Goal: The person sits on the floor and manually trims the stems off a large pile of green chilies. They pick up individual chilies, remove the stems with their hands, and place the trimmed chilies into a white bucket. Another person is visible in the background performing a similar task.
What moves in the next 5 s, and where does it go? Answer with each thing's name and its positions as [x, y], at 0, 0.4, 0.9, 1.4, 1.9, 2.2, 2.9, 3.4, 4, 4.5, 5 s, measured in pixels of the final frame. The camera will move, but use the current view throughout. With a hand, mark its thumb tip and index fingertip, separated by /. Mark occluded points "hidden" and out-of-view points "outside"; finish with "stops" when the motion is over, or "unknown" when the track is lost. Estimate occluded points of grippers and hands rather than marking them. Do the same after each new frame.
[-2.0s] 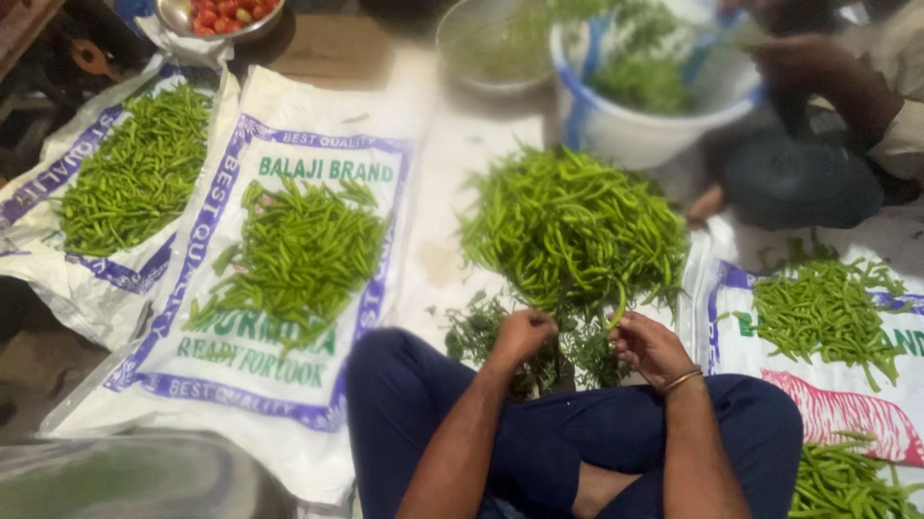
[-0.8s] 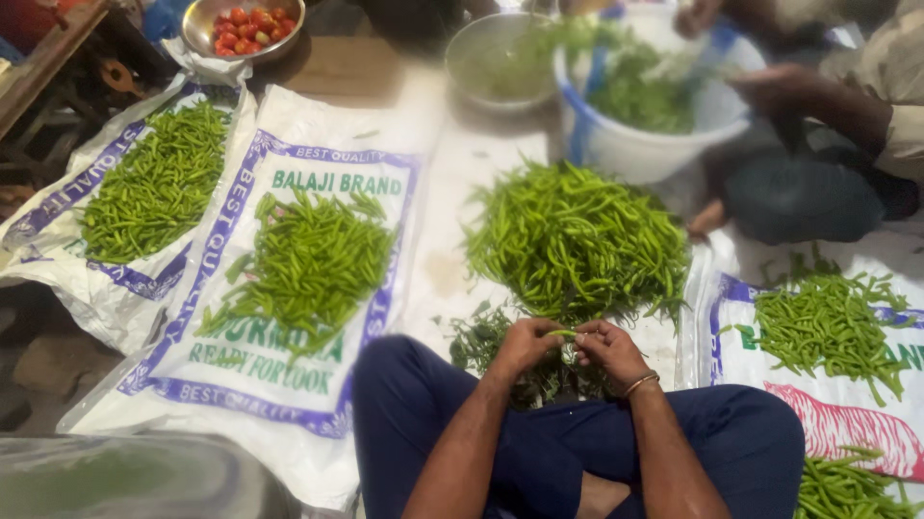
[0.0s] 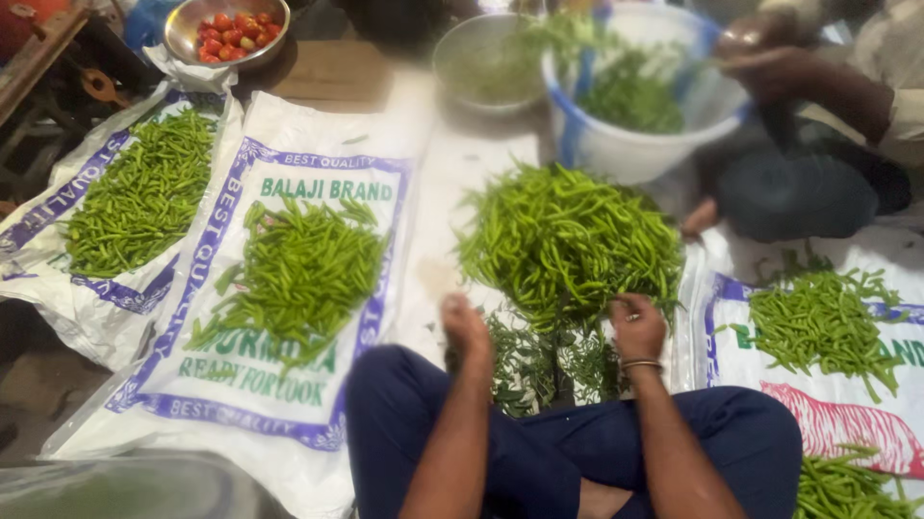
green chili: hidden hidden [583, 354] [592, 353] [601, 352] [685, 359] hidden hidden hidden hidden hidden
green chili: hidden hidden hidden hidden hidden hidden hidden [646, 317] [567, 337] [584, 330] [571, 341]
left hand: [457, 294]/[464, 296] [532, 315]/[534, 320] [579, 343]/[581, 336] [530, 338]/[528, 330] [588, 363]/[583, 363] [546, 352]/[541, 354] [557, 357]/[552, 352] [564, 349]/[563, 345] [564, 338]/[567, 341] [554, 332]/[552, 325] [544, 353]/[537, 354]
right hand: [619, 303]/[628, 297] [606, 306]/[611, 305] [588, 365]/[579, 370] [581, 336]/[590, 341] [613, 343]/[605, 343] [659, 352]/[663, 340] [636, 320]/[640, 324] [636, 324]/[630, 322] [576, 346]/[574, 335] [583, 335]/[587, 331] [581, 335]/[576, 337]

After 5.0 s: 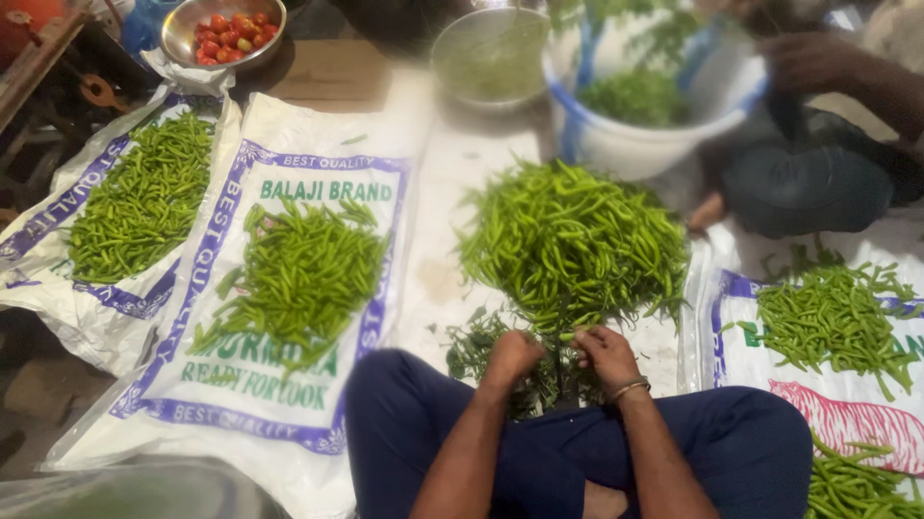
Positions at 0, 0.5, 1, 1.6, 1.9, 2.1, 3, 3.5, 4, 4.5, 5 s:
green chili: [569, 336] [549, 335] [500, 319] hidden hidden hidden hidden hidden hidden hidden hidden
green chili: hidden hidden hidden hidden [657, 308] [589, 335] [556, 340] [546, 336] [500, 308] hidden hidden
left hand: [541, 349]/[535, 350] [551, 339]/[551, 330] [506, 324]/[505, 322] [506, 308]/[504, 307] [512, 304]/[512, 305] [530, 321]/[530, 321] [556, 349]/[555, 335] [548, 339]/[546, 333] [517, 300]/[508, 297] [461, 299]/[471, 295] [521, 296]/[512, 297]
right hand: [578, 330]/[574, 333] [568, 340]/[566, 338] [622, 326]/[615, 337] [594, 282]/[582, 268] [638, 315]/[646, 302] [587, 338]/[584, 335] [573, 349]/[570, 334] [565, 337]/[566, 339] [610, 322]/[609, 318] [590, 330]/[587, 327] [593, 338]/[591, 339]

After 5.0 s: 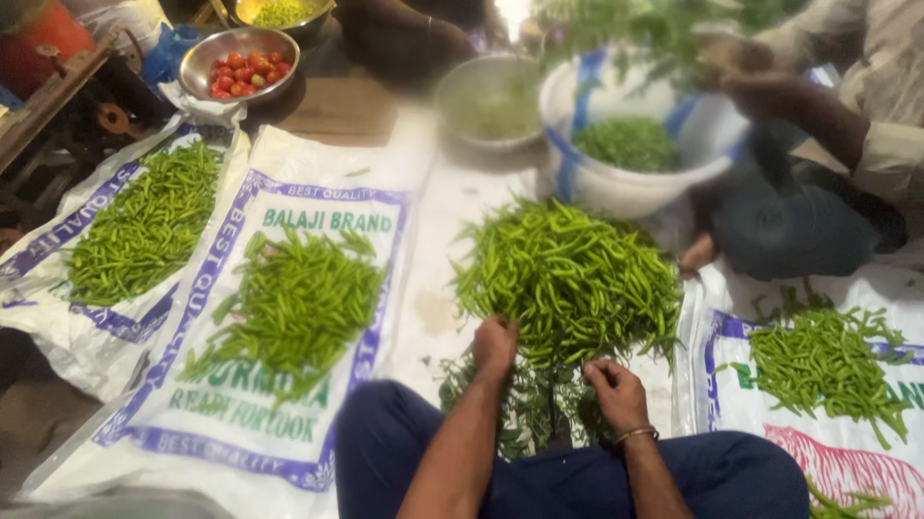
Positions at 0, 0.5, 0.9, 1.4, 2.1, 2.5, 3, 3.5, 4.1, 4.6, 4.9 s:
green chili: hidden hidden [594, 364] [576, 379] [545, 367] hidden hidden hidden hidden hidden hidden
green chili: hidden hidden hidden hidden hidden hidden hidden [581, 370] [569, 381] [556, 367] [551, 373]
left hand: [517, 323]/[508, 324] [535, 374]/[520, 375] [529, 349]/[526, 355] [535, 377]/[530, 379] [550, 374]/[546, 366] [449, 304]/[454, 305] [509, 330]/[502, 333] [534, 352]/[530, 347] [545, 371]/[540, 380] [557, 377]/[554, 364] [555, 374]/[548, 364]
right hand: [589, 367]/[587, 369] [557, 391]/[560, 366] [583, 360]/[584, 369] [575, 365]/[578, 371] [567, 371]/[565, 370] [677, 342]/[665, 346] [598, 362]/[595, 357] [590, 372]/[587, 367] [580, 378]/[583, 375] [584, 369]/[579, 360] [572, 378]/[571, 374]

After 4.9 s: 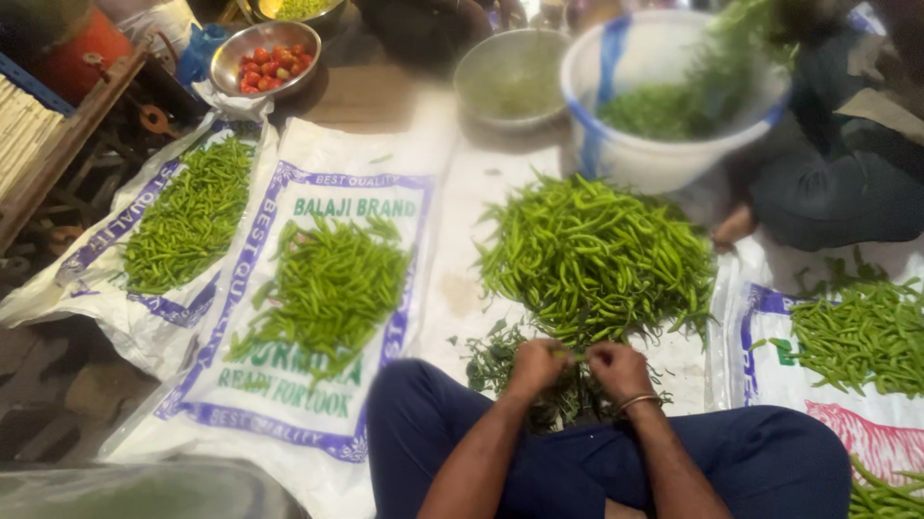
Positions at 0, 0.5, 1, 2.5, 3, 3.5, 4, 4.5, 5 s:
green chili: hidden hidden hidden [599, 341] [606, 365] hidden hidden hidden hidden
left hand: [572, 356]/[565, 345] [519, 288]/[512, 289] [493, 258]/[488, 260] [582, 346]/[580, 350] [610, 377]/[610, 386] [521, 300]/[515, 305] [528, 309]/[519, 323] [538, 317]/[542, 329] [570, 348]/[569, 342]
right hand: [591, 360]/[590, 356] [629, 341]/[633, 330] [599, 365]/[597, 355] [615, 339]/[616, 333] [603, 345]/[595, 356] [627, 345]/[616, 330] [586, 367]/[588, 346] [629, 332]/[615, 335] [605, 336]/[602, 338]

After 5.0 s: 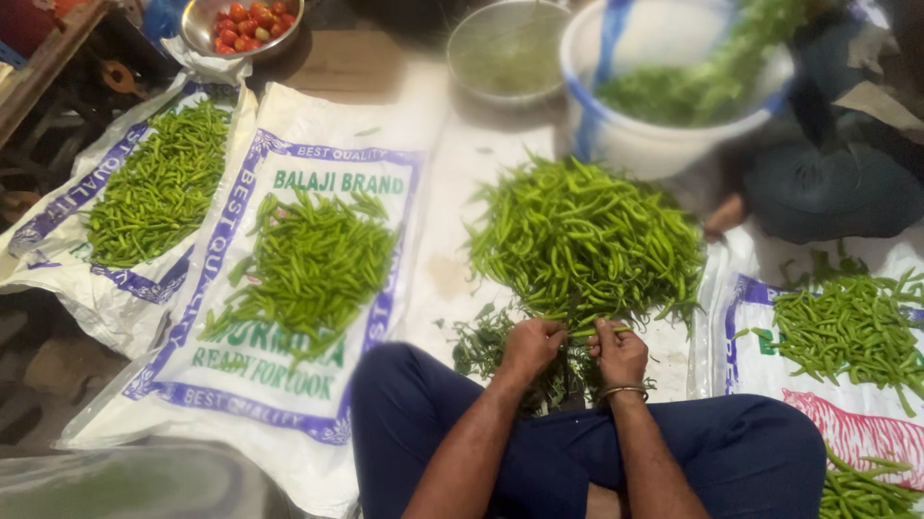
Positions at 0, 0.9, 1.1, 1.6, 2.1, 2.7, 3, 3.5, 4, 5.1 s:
green chili: [589, 333] [567, 329] [568, 326] hidden hidden hidden hidden hidden hidden hidden
green chili: hidden hidden hidden hidden hidden [520, 254] [583, 316] [611, 326] [585, 333] hidden
left hand: [566, 333]/[565, 327] [574, 335]/[573, 323] [569, 331]/[569, 324] [470, 261]/[474, 265] [477, 233]/[463, 227] [518, 263]/[517, 252] [568, 314]/[570, 324] [527, 292]/[530, 307] [559, 332]/[557, 330] [539, 310]/[536, 317]
right hand: [601, 322]/[597, 324] [592, 330]/[590, 329] [589, 329]/[588, 327] [671, 319]/[678, 315] [605, 328]/[608, 320] [603, 333]/[602, 325] [601, 333]/[611, 311] [602, 328]/[598, 323] [591, 330]/[588, 327] [595, 329]/[598, 326]

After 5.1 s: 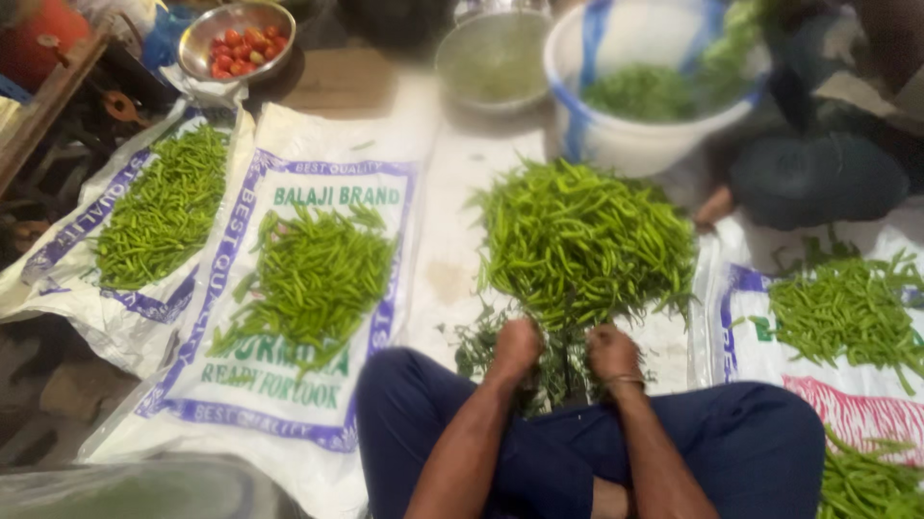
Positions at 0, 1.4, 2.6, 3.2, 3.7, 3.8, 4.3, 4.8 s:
green chili: hidden hidden hidden hidden [596, 329] [596, 328] [568, 333] [558, 330]
left hand: [536, 317]/[534, 324] [555, 339]/[552, 338] [459, 272]/[460, 271] [530, 297]/[531, 294] [557, 330]/[554, 319] [553, 329]/[547, 320] [563, 346]/[564, 331] [564, 335]/[563, 327]
right hand: [592, 332]/[595, 330] [588, 335]/[585, 336] [657, 320]/[658, 317] [584, 343]/[568, 344] [585, 330]/[583, 331] [587, 328]/[585, 330] [594, 331]/[592, 323] [579, 334]/[576, 334]

